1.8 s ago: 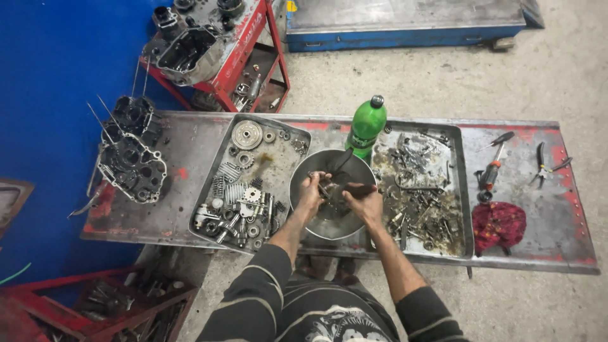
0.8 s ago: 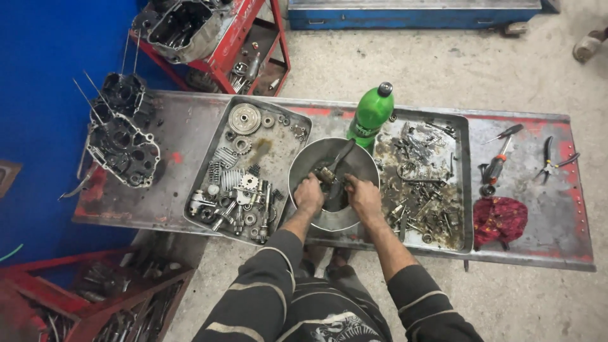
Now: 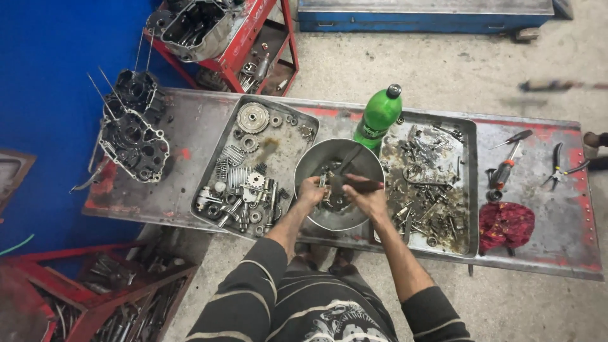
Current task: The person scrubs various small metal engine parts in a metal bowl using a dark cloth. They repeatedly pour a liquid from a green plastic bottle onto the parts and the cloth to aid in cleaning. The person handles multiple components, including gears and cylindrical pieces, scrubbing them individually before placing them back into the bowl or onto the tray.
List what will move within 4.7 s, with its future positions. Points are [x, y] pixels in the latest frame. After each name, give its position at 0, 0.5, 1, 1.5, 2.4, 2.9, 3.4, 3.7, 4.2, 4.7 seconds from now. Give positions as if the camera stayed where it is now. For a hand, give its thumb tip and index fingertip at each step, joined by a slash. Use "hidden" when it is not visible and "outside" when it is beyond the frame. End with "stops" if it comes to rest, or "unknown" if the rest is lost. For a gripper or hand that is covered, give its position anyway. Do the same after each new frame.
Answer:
green plastic bottle: [380, 116] [380, 116] [380, 116] [380, 116] [380, 116] [380, 116] [380, 116] [380, 116] [382, 111] [389, 86]
dark-handled paintbrush: [356, 184] [360, 181] [359, 181] [345, 189] [370, 177] [349, 184] [354, 176] [354, 177] [350, 184] [350, 184]
round silver engine cover: hidden hidden hidden [338, 181] [332, 178] [323, 182] [328, 176] [325, 177] [330, 180] [335, 179]
left hand: [328, 190]/[326, 180] [330, 189]/[323, 178] [336, 193]/[330, 178] [337, 184]/[334, 181] [324, 175]/[327, 178] [307, 162]/[324, 174] [329, 153]/[330, 163] [321, 153]/[321, 171] [334, 173]/[329, 177] [335, 177]/[327, 173]
right hand: [341, 189]/[347, 178] [353, 185]/[358, 176] [357, 182]/[360, 173] [351, 185]/[350, 174] [352, 177]/[358, 165] [347, 183]/[350, 180] [340, 181]/[346, 172] [352, 174]/[362, 169] [378, 125]/[366, 115] [381, 97]/[399, 76]

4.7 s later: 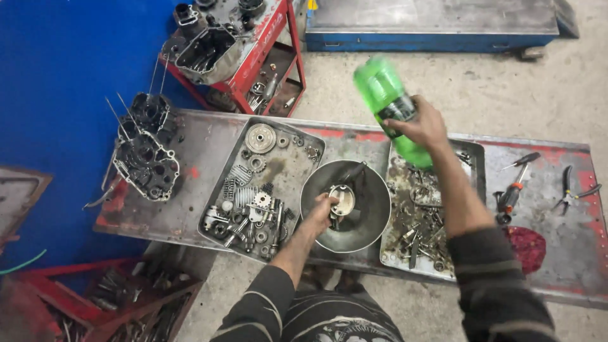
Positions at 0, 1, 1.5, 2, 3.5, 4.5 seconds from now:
green plastic bottle: [394, 112] [454, 182] [455, 183] [458, 185] [485, 180] [468, 181]
left hand: [341, 198]/[333, 194] [341, 201]/[336, 195] [338, 204]/[333, 198] [331, 196]/[332, 193] [337, 190]/[342, 191] [330, 187]/[330, 189]
right hand: [386, 124]/[404, 104] [409, 200]/[442, 191] [407, 199]/[453, 191] [412, 203]/[459, 196] [434, 188]/[495, 194] [416, 200]/[467, 189]

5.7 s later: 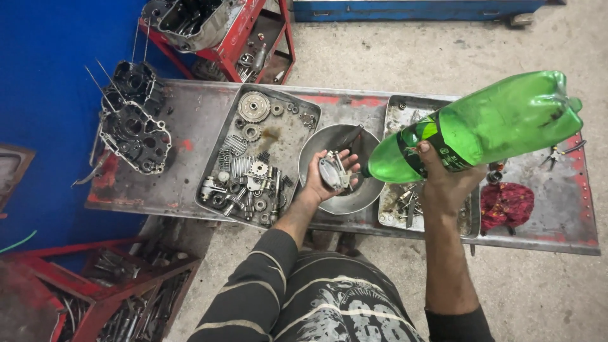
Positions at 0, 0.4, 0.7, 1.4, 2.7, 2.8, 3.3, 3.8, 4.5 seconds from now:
green plastic bottle: [472, 130] [476, 131] [484, 127] [444, 162] [433, 173] [435, 173] [438, 168] [433, 140] [421, 133]
round silver engine cover: [332, 172] [335, 170] [334, 169] [338, 166] [379, 123] [387, 112] [401, 88] [387, 104] [368, 121]
left hand: [325, 151]/[347, 150] [325, 150]/[345, 153] [321, 147]/[342, 153] [356, 142]/[345, 155] [392, 133]/[368, 117] [403, 124]/[377, 106] [422, 104]/[387, 65] [405, 119]/[380, 95] [385, 133]/[361, 116]
right hand: [424, 144]/[472, 142] [427, 151]/[472, 138] [429, 147]/[482, 138] [457, 152]/[438, 154] [445, 170]/[427, 169] [447, 171]/[430, 170] [445, 164]/[429, 161] [434, 137]/[421, 133] [425, 128]/[412, 131]

